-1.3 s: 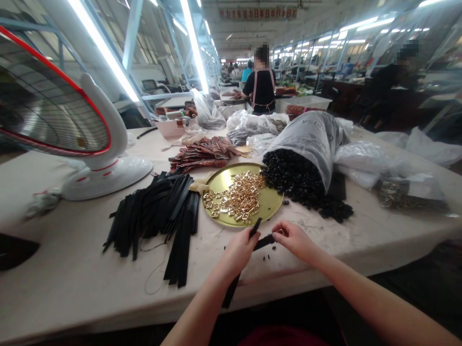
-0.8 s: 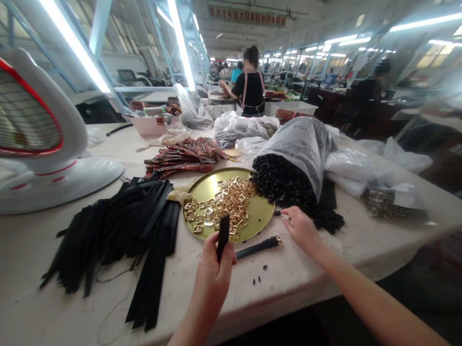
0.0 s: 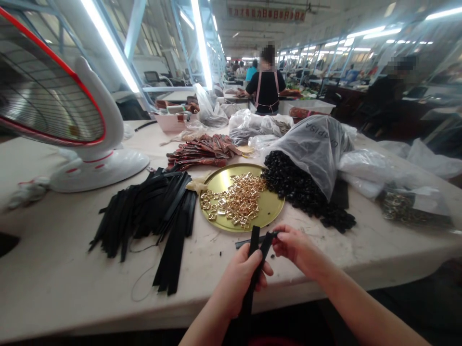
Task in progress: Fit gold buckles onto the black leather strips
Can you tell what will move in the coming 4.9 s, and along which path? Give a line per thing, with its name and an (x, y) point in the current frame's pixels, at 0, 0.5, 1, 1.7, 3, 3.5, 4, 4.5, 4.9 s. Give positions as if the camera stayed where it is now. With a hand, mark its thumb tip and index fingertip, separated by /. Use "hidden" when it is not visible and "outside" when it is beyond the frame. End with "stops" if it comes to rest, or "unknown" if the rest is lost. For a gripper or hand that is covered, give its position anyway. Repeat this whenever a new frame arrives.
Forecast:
black leather strip: (260, 261) (266, 251) (263, 252) (261, 236) (244, 245) (247, 242) (250, 248) (260, 233) (263, 237)
black leather strip: (253, 246) (255, 248) (255, 249) (248, 234) (235, 248) (238, 244) (242, 254) (247, 238) (247, 244)
gold buckle: hidden hidden hidden hidden (257, 252) (259, 232) (258, 239) (253, 238) (254, 243)
small black keeper loop: (274, 234) (270, 238) (265, 238) hidden hidden hidden hidden hidden hidden
left hand: (263, 249)/(266, 251) (264, 255)/(265, 253) (261, 257)/(262, 258) (255, 239)/(254, 237) (256, 250)/(249, 248) (249, 248)/(250, 249) (253, 255)/(256, 260) (255, 245)/(257, 248) (259, 248)/(259, 252)
right hand: (278, 237)/(276, 234) (277, 233)/(269, 236) (271, 238)/(271, 238) (257, 243)/(256, 248) (259, 266)/(261, 258) (263, 237)/(261, 238) (257, 243)/(257, 242) (256, 239)/(256, 236) (259, 240)/(260, 238)

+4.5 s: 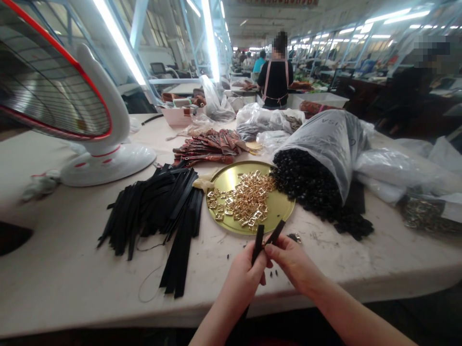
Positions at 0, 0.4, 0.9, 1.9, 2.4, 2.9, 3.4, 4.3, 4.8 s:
black leather strip: (272, 239) (276, 245) (278, 255) (260, 237) (264, 235) (270, 241) (257, 244) (289, 283) (314, 275)
black leather strip: (258, 244) (258, 251) (261, 263) (245, 244) (248, 241) (252, 248) (242, 258) (267, 292) (293, 277)
gold buckle: (265, 245) (267, 250) (270, 261) hidden hidden hidden hidden hidden hidden
small black keeper loop: hidden hidden hidden hidden hidden (283, 236) (298, 231) hidden hidden
small black keeper loop: hidden hidden hidden hidden hidden hidden hidden (337, 225) (325, 231)
left hand: (266, 252)/(268, 255) (272, 257)/(271, 259) (275, 268)/(273, 276) (259, 242)/(256, 246) (264, 241)/(261, 246) (271, 244)/(266, 248) (261, 253)/(257, 256) (295, 300)/(285, 295) (321, 288)/(304, 279)
right hand: (269, 247)/(268, 244) (273, 249)/(273, 246) (276, 261)/(277, 264) (276, 202)/(273, 200) (295, 196)/(295, 197) (282, 232)/(277, 235) (301, 238)/(298, 235) (336, 229)/(331, 229) (330, 234)/(327, 233)

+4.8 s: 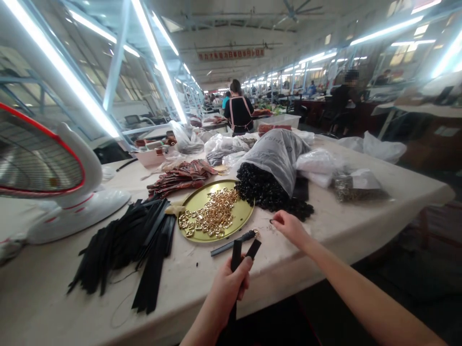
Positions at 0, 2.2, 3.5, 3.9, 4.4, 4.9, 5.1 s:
black leather strip: (252, 252) (230, 245) (236, 263) (238, 264) (243, 262) (229, 248) (229, 250)
black leather strip: (236, 258) (222, 246) (230, 264) (232, 263) (238, 265) (204, 235) (211, 239)
gold buckle: hidden hidden (240, 269) (240, 269) (257, 260) (253, 238) (255, 241)
small black keeper loop: (271, 221) (237, 243) hidden hidden hidden hidden hidden
left hand: (253, 257)/(249, 259) (233, 251)/(235, 259) (235, 272)/(243, 269) (239, 272)/(245, 270) (243, 273)/(249, 277) (208, 235)/(214, 240) (215, 241)/(219, 241)
right hand: (274, 222)/(274, 222) (237, 246)/(233, 250) (243, 266)/(243, 263) (245, 268)/(240, 264) (244, 269)/(242, 262) (247, 240)/(246, 229) (261, 206)/(260, 203)

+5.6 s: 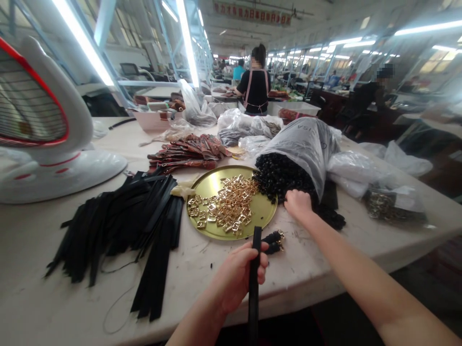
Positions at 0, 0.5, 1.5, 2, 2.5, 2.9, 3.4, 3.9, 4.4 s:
black leather strip: (255, 269) (259, 293) (256, 251) (229, 258) (234, 274) (227, 276) (227, 266) (236, 255) (244, 274)
gold buckle: hidden hidden hidden hidden hidden hidden (249, 231) (247, 236) (256, 254)
small black keeper loop: (286, 199) (283, 239) (264, 246) hidden hidden hidden hidden hidden hidden
left hand: (260, 254)/(266, 247) (269, 265)/(278, 267) (259, 259)/(257, 244) (229, 242)/(236, 253) (236, 249)/(242, 256) (230, 255)/(235, 263) (234, 241)/(235, 248) (245, 240)/(244, 244) (258, 255)/(256, 256)
right hand: (288, 202)/(288, 200) (284, 239)/(288, 243) (263, 257)/(261, 239) (249, 225)/(248, 227) (264, 221)/(260, 221) (246, 239)/(243, 236) (249, 229)/(251, 226) (248, 239)/(246, 237) (258, 254)/(252, 247)

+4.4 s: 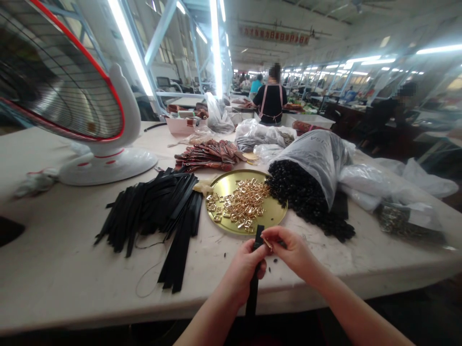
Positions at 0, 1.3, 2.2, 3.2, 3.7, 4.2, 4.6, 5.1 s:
black leather strip: (256, 259) (272, 246) (278, 269) (270, 260) (273, 259) (272, 258) (271, 256) (275, 259)
gold buckle: (268, 243) (278, 243) (277, 268) (272, 259) (272, 265) (272, 255) (269, 257) hidden
left hand: (270, 244)/(267, 247) (271, 252)/(276, 257) (275, 274)/(279, 264) (271, 269)/(274, 271) (274, 265)/(273, 268) (275, 266)/(275, 269) (275, 262)/(270, 255) (277, 266)/(275, 268)
right hand: (269, 244)/(264, 237) (281, 243)/(282, 245) (279, 272)/(281, 270) (276, 259)/(276, 260) (274, 275)/(272, 267) (278, 253)/(276, 263) (273, 255)/(272, 255) (277, 257)/(279, 264)

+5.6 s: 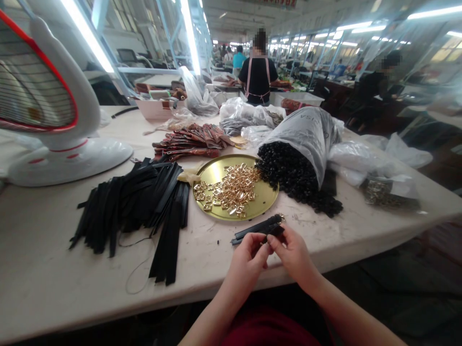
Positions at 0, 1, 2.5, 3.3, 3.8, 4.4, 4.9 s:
black leather strip: (267, 239) (258, 237) (265, 240) (274, 243) (275, 257) (276, 248) (273, 253)
gold buckle: hidden hidden hidden (271, 240) (277, 251) (286, 243) (286, 249)
left hand: (270, 244)/(268, 243) (265, 225)/(261, 234) (274, 240)/(273, 248) (275, 241)/(264, 242) (274, 257)/(270, 247) (274, 259)/(271, 250) (269, 261)/(272, 262)
right hand: (270, 237)/(271, 238) (297, 194)/(296, 194) (275, 236)/(264, 233) (277, 238)/(277, 237) (277, 265)/(278, 252) (274, 249)/(274, 243) (273, 254)/(268, 250)

